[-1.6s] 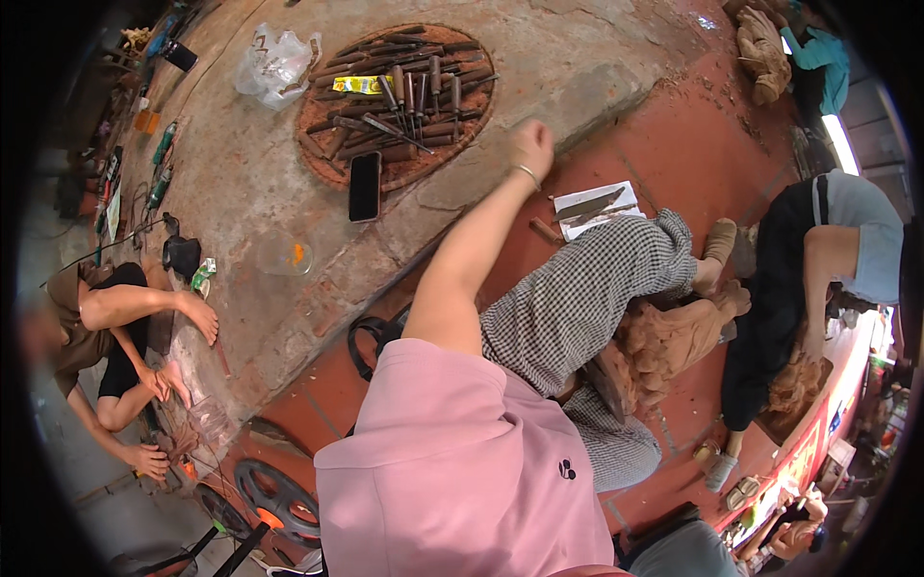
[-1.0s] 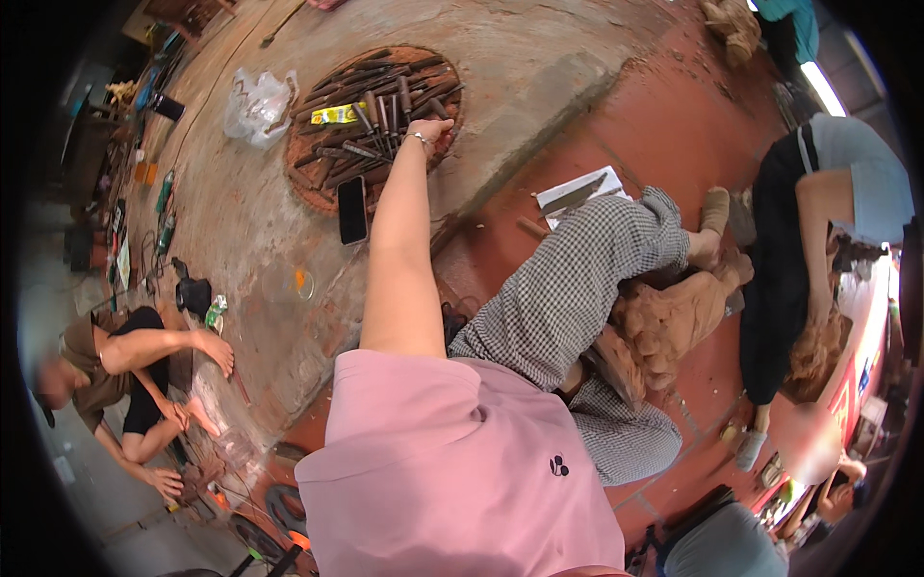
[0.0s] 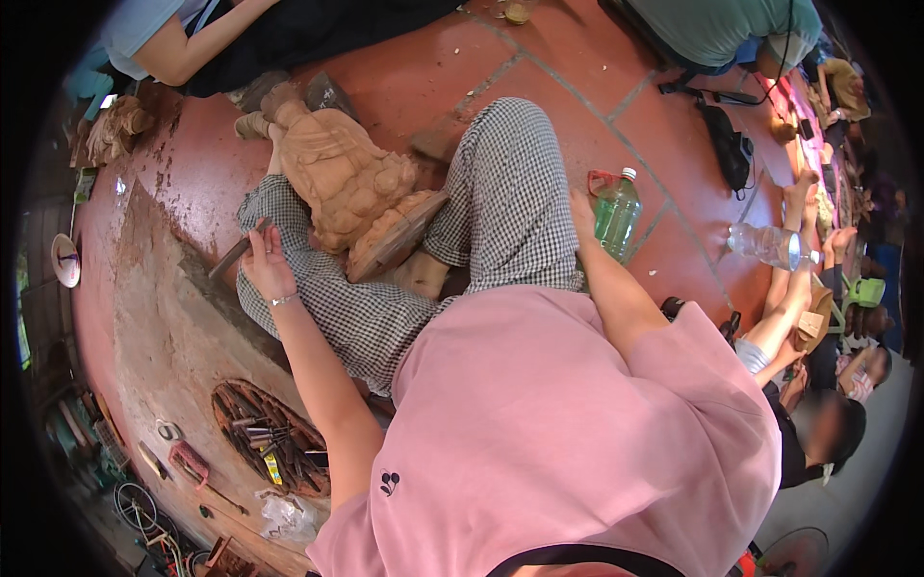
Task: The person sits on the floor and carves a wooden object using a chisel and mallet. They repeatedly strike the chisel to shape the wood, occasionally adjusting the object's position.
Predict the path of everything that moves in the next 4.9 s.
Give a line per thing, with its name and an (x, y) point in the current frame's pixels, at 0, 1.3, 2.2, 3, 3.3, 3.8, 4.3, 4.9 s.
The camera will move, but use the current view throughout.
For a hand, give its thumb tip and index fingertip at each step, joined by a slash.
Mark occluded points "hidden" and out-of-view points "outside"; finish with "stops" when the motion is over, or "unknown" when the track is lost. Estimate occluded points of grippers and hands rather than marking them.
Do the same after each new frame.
wood-handled carving chisel: (238, 250) (285, 203) (371, 155) (383, 170) stops
long dark wooden mallet: hidden (599, 140) (552, 113) (503, 76) (509, 74) (508, 69) (504, 75) (510, 79)
left hand: (252, 232)/(257, 228) (316, 192)/(316, 186) (384, 173)/(377, 171) (383, 169)/(374, 155) stops
right hand: (558, 199)/(562, 194) (596, 191)/(605, 170) (552, 160)/(551, 141) (498, 77)/(470, 47) (507, 79)/(484, 47) (477, 80)/(474, 47) (498, 86)/(476, 52) (511, 86)/(488, 50)

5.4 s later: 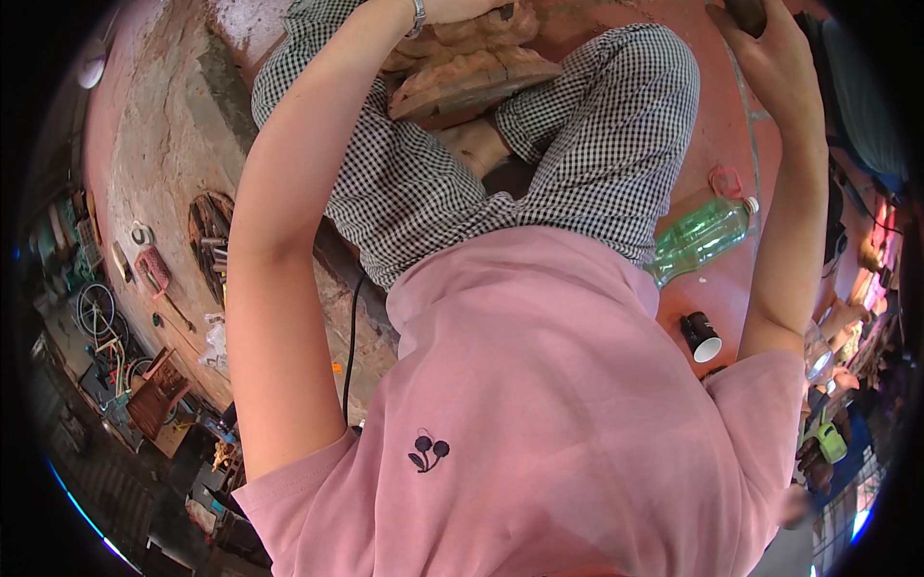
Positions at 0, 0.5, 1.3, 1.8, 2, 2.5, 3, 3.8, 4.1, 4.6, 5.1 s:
long dark wooden mallet: (746, 14) (742, 21) (735, 32) (714, 30) (726, 25) (743, 26) (713, 35) (699, 37) (725, 46) (707, 52) (704, 51)
left hand: outside (518, 5)/outside (517, 6)/outside (511, 2)/outside (501, 1)/outside (507, 8)/outside (514, 10)/outside (505, 19)/(502, 2) (515, 8)/outside (517, 16)/outside (508, 13)/outside
right hand: (714, 7)/outside (734, 26)/outside (726, 44)/(736, 21) (699, 45)/(713, 8) (700, 31)/outside (711, 23)/outside (709, 39)/(727, 4) (706, 48)/(718, 9) (700, 53)/(719, 17) (699, 60)/(723, 34) (697, 59)/(715, 29)

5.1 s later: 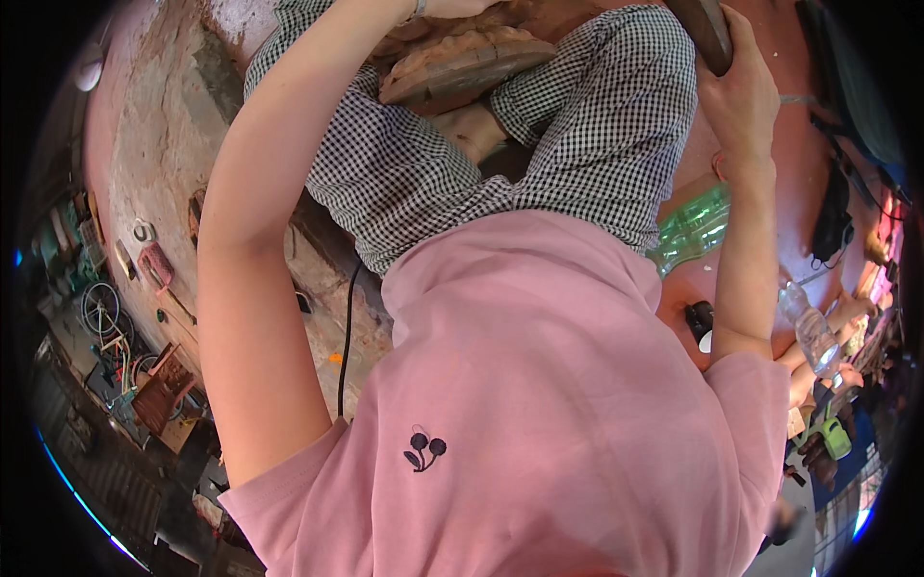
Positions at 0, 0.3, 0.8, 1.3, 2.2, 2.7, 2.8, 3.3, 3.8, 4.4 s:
long dark wooden mallet: (706, 32) (702, 32) (701, 43) (699, 50) (693, 68) (723, 54) (724, 56) (705, 55) (724, 60) (698, 55)
right hand: (699, 39)/(716, 9) (706, 52)/(717, 10) (693, 52)/(721, 25) (683, 63)/(707, 36) (666, 81)/(694, 63) (713, 47)/(737, 16) (716, 56)/(739, 24) (702, 59)/(719, 23) (704, 57)/(725, 32) (684, 60)/(705, 26)

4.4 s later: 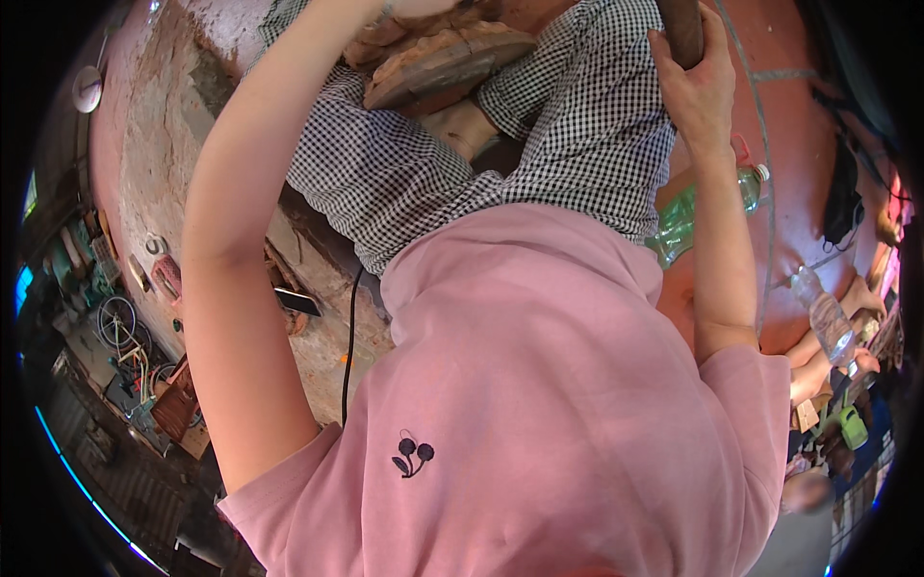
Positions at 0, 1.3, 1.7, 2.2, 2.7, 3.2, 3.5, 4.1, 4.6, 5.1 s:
wood-handled carving chisel: hidden hidden hidden hidden hidden (473, 3) (584, 34) (567, 2) outside outside
long dark wooden mallet: (681, 30) (728, 10) (705, 11) (706, 14) (711, 20) (642, 25) (658, 46) (742, 52) (779, 34) outside
left hand: outside outside outside outside outside (476, 10)/outside (599, 35)/(594, 15) outside outside outside
right hand: (667, 37)/outside (688, 8)/outside (685, 15)/outside (690, 29)/outside (672, 29)/(700, 14) (670, 66)/(682, 23) (671, 93)/(686, 56) (697, 90)/(718, 87) (694, 44)/(723, 23) (683, 23)/outside

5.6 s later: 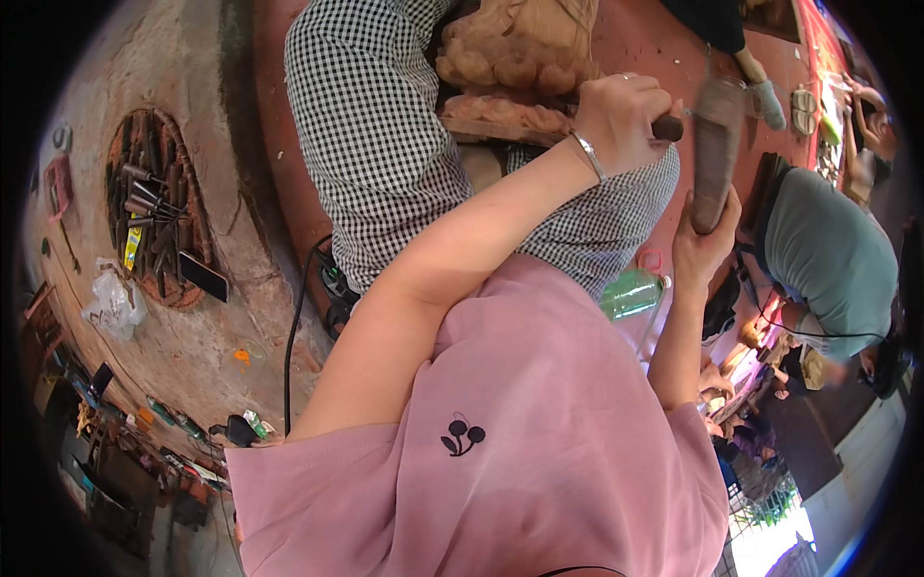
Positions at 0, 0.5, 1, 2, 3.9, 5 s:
wood-handled carving chisel: (642, 123) (657, 168) (644, 172) (645, 154) (635, 138) (569, 67)
long dark wooden mallet: (713, 164) (719, 211) (719, 253) (696, 181) (692, 177) (656, 171)
left hand: (673, 113)/(651, 116) (689, 179)/(682, 167) (667, 186)/(662, 179) (663, 162)/(669, 153) (673, 143)/(656, 138) (570, 83)/(573, 51)
right hand: (690, 198)/(723, 181) (671, 221)/(692, 220) (665, 232)/(685, 229) (665, 212)/(693, 203) (677, 211)/(710, 200) (626, 209)/(652, 191)

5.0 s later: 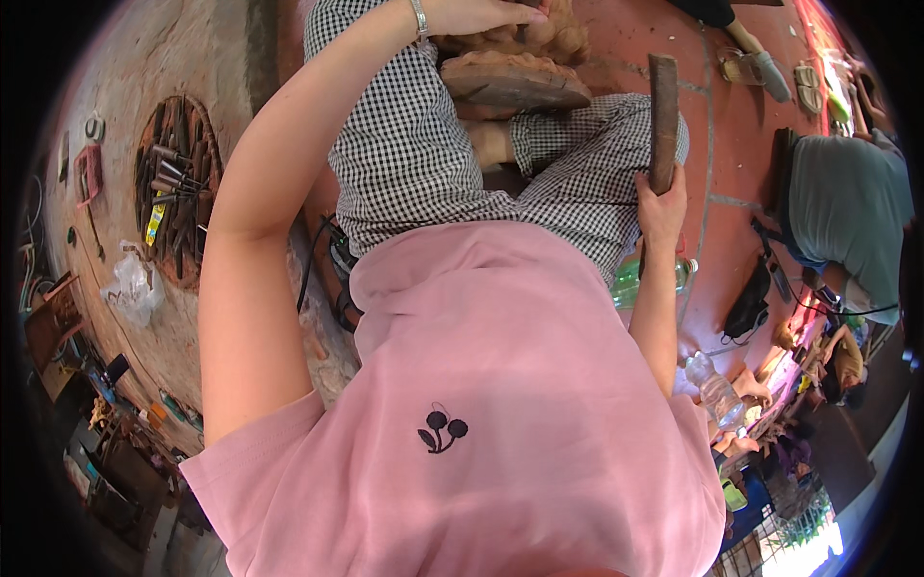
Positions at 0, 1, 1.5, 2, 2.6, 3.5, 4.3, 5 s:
wood-handled carving chisel: (541, 9) (470, 47) hidden hidden (528, 18) (436, 1) (433, 44) (431, 38)
long dark wooden mallet: (663, 133) (629, 65) (634, 56) (737, 87) (656, 62) (648, 173) hidden hidden
left hand: (544, 21)/outside (501, 59)/(518, 34) (507, 51)/(526, 28) (510, 14)/(505, 1) (547, 27)/(558, 5) outside (434, 28)/(444, 29) (439, 24)/(450, 27)
right hand: (638, 175)/(662, 156) (702, 111)/(703, 57) (691, 91)/(695, 42) (704, 108)/(724, 86) (704, 117)/(710, 65) (629, 176)/(636, 174) (626, 224)/(636, 224) (670, 162)/(681, 153)

